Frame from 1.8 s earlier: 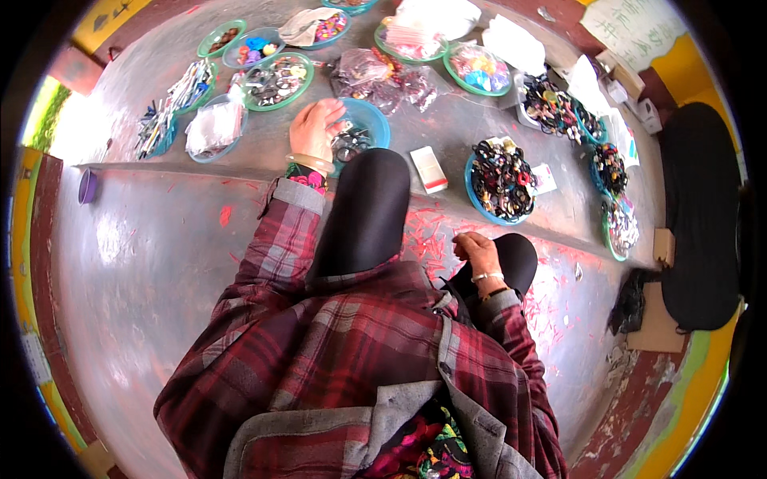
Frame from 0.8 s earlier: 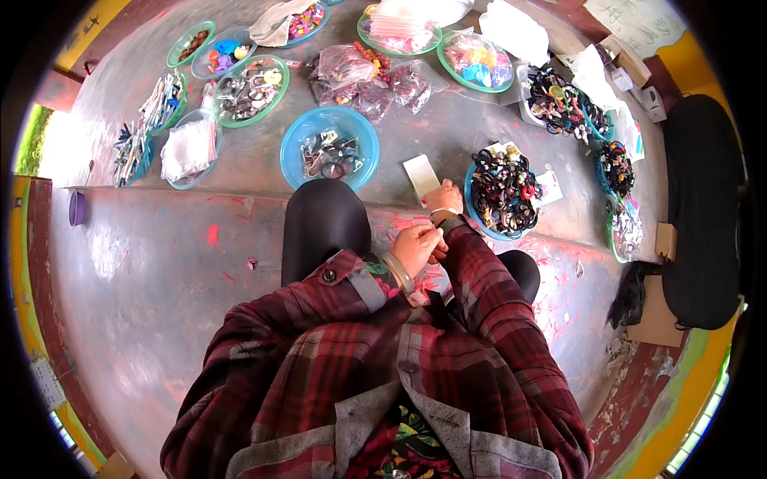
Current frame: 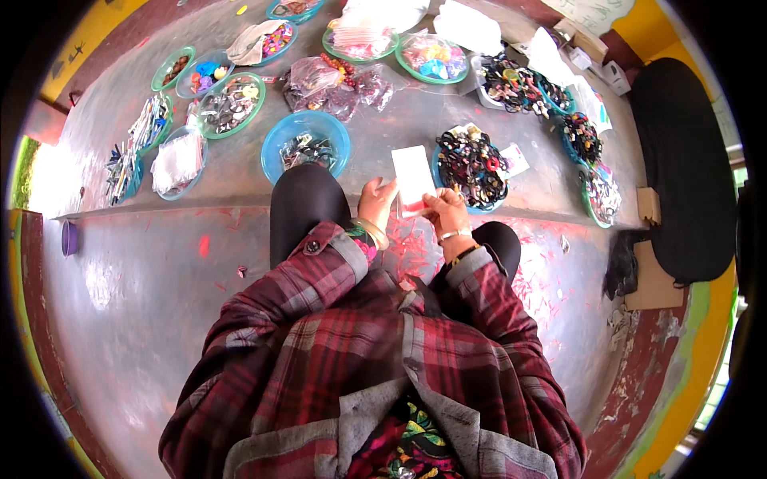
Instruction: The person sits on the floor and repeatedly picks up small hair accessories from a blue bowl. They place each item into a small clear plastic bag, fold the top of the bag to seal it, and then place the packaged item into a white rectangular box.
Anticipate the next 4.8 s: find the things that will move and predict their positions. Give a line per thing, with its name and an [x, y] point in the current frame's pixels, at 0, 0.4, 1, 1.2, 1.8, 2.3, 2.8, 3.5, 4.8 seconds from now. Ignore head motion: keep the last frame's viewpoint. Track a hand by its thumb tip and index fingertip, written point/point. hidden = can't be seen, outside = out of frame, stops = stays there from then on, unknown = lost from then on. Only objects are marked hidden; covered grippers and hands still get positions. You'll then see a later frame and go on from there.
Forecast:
stack of small plastic bags with red strip: [413, 180] [424, 241] [432, 242] [431, 239] [429, 242] [434, 242] [433, 239] [436, 243] [387, 167]
single clear plastic bag with red strip: hidden hidden hidden hidden hidden hidden hidden [439, 250] [439, 203]
left hand: [395, 182]/[393, 179] [419, 220]/[426, 218] [426, 232]/[426, 225] [426, 231]/[425, 224] [428, 234]/[429, 229] [430, 244]/[435, 232] [429, 239]/[432, 228] [431, 247]/[436, 233] [440, 220]/[444, 215]
right hand: [426, 196]/[432, 197] [442, 224]/[443, 228] [436, 227]/[443, 232] [433, 228]/[445, 233] [435, 228]/[438, 224] [440, 227]/[441, 227] [442, 226]/[441, 224] [455, 220]/[451, 220] [459, 214]/[459, 216]

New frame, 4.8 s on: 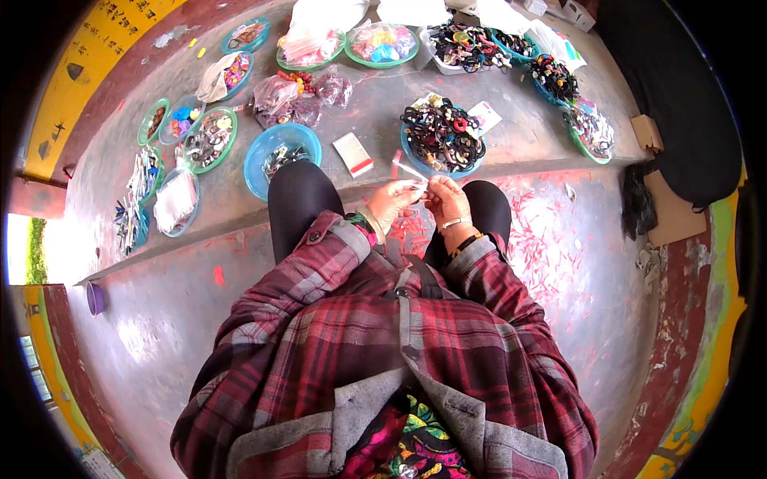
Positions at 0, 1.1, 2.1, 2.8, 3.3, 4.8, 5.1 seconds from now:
single clear plastic bag with red strip: [410, 175] [400, 187] [415, 188] [411, 189] [406, 191] [416, 179] [416, 178]
left hand: [413, 190]/[418, 185] [390, 179]/[396, 182] [403, 194]/[406, 197] [402, 191]/[401, 195] [403, 194]/[397, 198] [407, 199]/[407, 200] [408, 202]/[407, 202]
right hand: [433, 180]/[433, 182] [415, 194]/[412, 190] [423, 193]/[419, 195] [410, 201]/[409, 202] [411, 200]/[408, 202] [417, 193]/[426, 197] [416, 194]/[427, 198]

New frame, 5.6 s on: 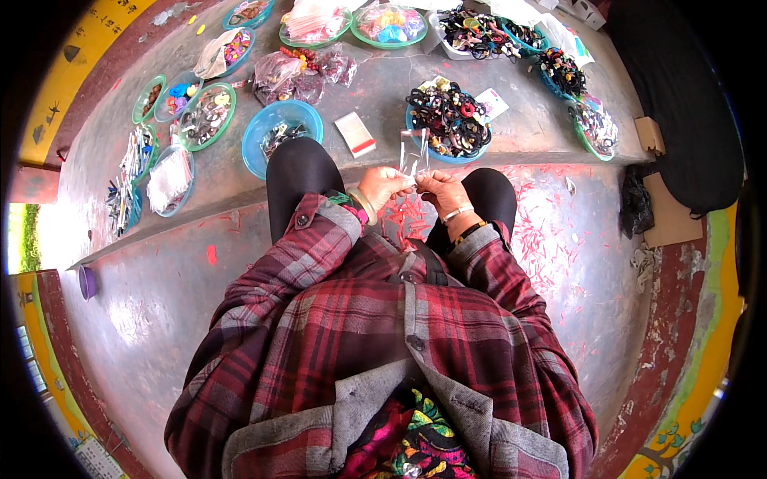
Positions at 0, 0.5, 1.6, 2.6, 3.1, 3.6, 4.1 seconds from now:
single clear plastic bag with red strip: [413, 156] [414, 157] [409, 168] [413, 175] [408, 179] [410, 178] [408, 170]
left hand: [410, 180]/[411, 184] [411, 180]/[414, 180] [404, 170]/[411, 175] [405, 178]/[412, 175] [404, 184]/[414, 173] [405, 184]/[406, 172] [399, 168]/[401, 169]

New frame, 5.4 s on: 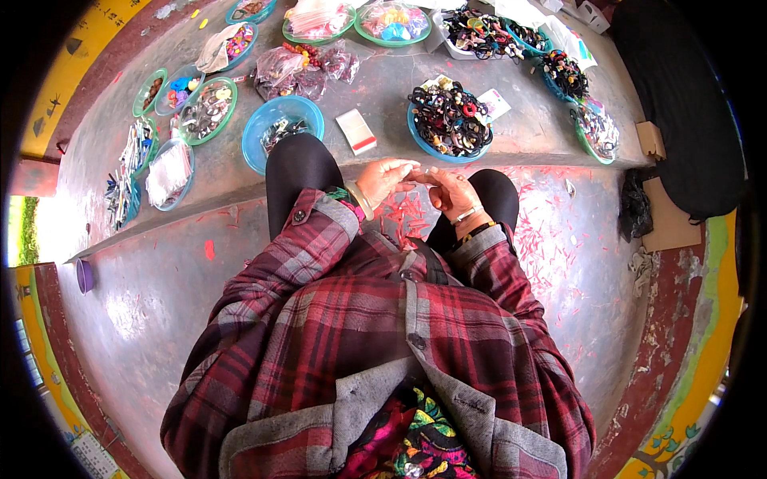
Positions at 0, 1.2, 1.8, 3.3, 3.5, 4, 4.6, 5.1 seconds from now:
dark hair ties with gold ornaments: hidden hidden hidden hidden hidden hidden [452, 129] [487, 120]
left hand: [407, 166]/[418, 166] [398, 157]/[406, 156] [401, 157]/[410, 160] [403, 171]/[409, 171] [397, 169]/[406, 169] [406, 169]/[405, 171] [406, 172]/[402, 178] [401, 175]/[402, 178]
right hand: [436, 169]/[419, 174] [440, 165]/[419, 162] [441, 163]/[411, 168] [416, 199]/[402, 165] [414, 196]/[400, 165] [440, 140]/[445, 138] [451, 126]/[456, 129] [498, 117]/[480, 115]

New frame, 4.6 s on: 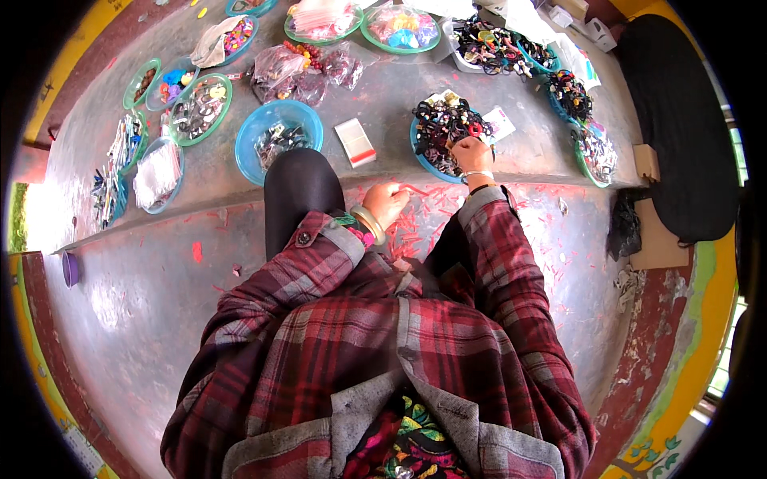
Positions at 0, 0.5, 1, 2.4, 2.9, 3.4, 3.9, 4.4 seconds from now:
dark hair ties with gold ornaments: [454, 147] [492, 143] [482, 177] [423, 207] [418, 193] [416, 199] [411, 209] [409, 211]
left hand: [406, 193]/[401, 197] [399, 193]/[399, 194] [396, 189]/[397, 191] [409, 204]/[409, 206] [407, 188]/[413, 193] stops
right hand: [453, 145]/[458, 148] [503, 141]/[485, 137] [499, 177]/[486, 164] [431, 214]/[419, 209] [426, 200]/[433, 178] [426, 200]/[425, 186] [424, 201]/[425, 184] [428, 201]/[424, 192]

